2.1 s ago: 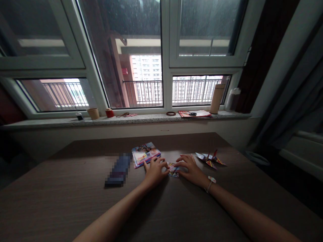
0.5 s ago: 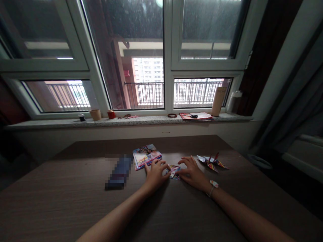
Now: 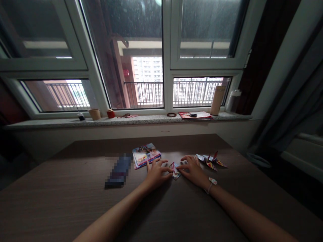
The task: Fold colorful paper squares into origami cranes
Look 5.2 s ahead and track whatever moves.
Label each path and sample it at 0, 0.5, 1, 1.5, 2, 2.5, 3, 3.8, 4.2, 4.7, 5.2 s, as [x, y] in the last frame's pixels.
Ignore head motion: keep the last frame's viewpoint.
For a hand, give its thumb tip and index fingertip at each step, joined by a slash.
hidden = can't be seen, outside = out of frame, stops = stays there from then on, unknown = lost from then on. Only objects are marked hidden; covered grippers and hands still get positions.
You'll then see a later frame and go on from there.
right hand: [179, 170]/[176, 169] [179, 171]/[176, 169] [178, 171]/[176, 168] [178, 171]/[176, 168] [177, 174]/[178, 173] [177, 170]/[176, 169] [175, 176]/[176, 170] [177, 170]/[176, 169] [176, 176]/[176, 170] [180, 168]/[179, 167] [178, 175]/[175, 174]

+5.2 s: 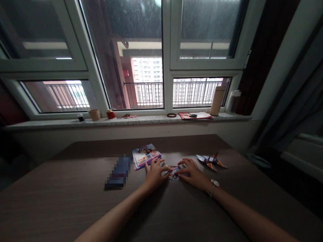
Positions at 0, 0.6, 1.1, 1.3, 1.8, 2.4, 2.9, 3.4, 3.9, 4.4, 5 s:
right hand: [178, 176]/[175, 175] [180, 169]/[178, 169] [182, 168]/[179, 167] [180, 171]/[176, 167] [181, 168]/[179, 167] [180, 169]/[178, 165] [180, 170]/[177, 167] [177, 171]/[177, 167] [178, 174]/[177, 168] [179, 173]/[178, 169] [180, 174]/[177, 173]

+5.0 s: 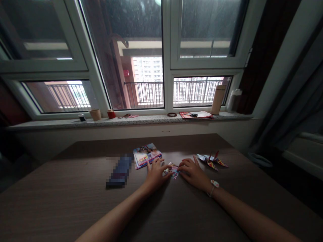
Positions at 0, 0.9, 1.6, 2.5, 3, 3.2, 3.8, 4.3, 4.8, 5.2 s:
small folded patterned origami paper: [173, 171] [173, 172] [173, 172] [174, 173] [175, 174] [175, 173] [174, 172] [176, 168] [179, 165] [174, 168]
left hand: [171, 173]/[172, 167] [171, 174]/[171, 168] [173, 177]/[171, 170] [173, 176]/[171, 169] [171, 177]/[171, 169] [171, 177]/[171, 167] [170, 176]/[170, 166] [168, 174]/[168, 160] [167, 170]/[167, 160] [168, 171]/[171, 166]
right hand: [181, 173]/[177, 172] [179, 174]/[180, 175] [175, 174]/[179, 172] [178, 173]/[178, 171] [183, 174]/[179, 171] [184, 173]/[179, 171] [181, 173]/[179, 168] [182, 169]/[183, 169] [185, 166]/[183, 166] [180, 171]/[176, 167]

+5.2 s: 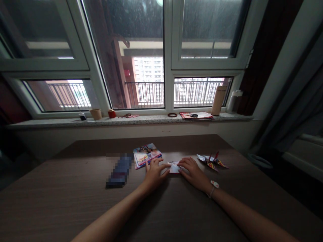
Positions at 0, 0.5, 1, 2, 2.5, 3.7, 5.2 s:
right hand: [180, 171]/[176, 167] [179, 176]/[174, 172] [178, 177]/[174, 172] [178, 177]/[175, 168] [179, 177]/[184, 175] [179, 176]/[172, 170] [178, 177]/[172, 170]

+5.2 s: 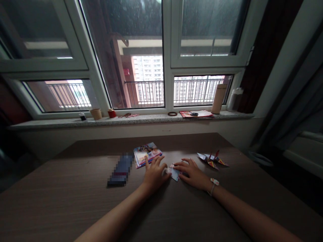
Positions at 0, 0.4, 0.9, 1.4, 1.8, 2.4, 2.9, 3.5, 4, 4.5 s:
left hand: [170, 173]/[168, 169] [170, 174]/[172, 168] [171, 177]/[172, 168] [174, 180]/[172, 170] [175, 182]/[172, 170] [175, 175]/[171, 170] stops
right hand: [179, 176]/[173, 168] [187, 169]/[180, 167] [182, 169]/[180, 169] [177, 167]/[177, 167] stops

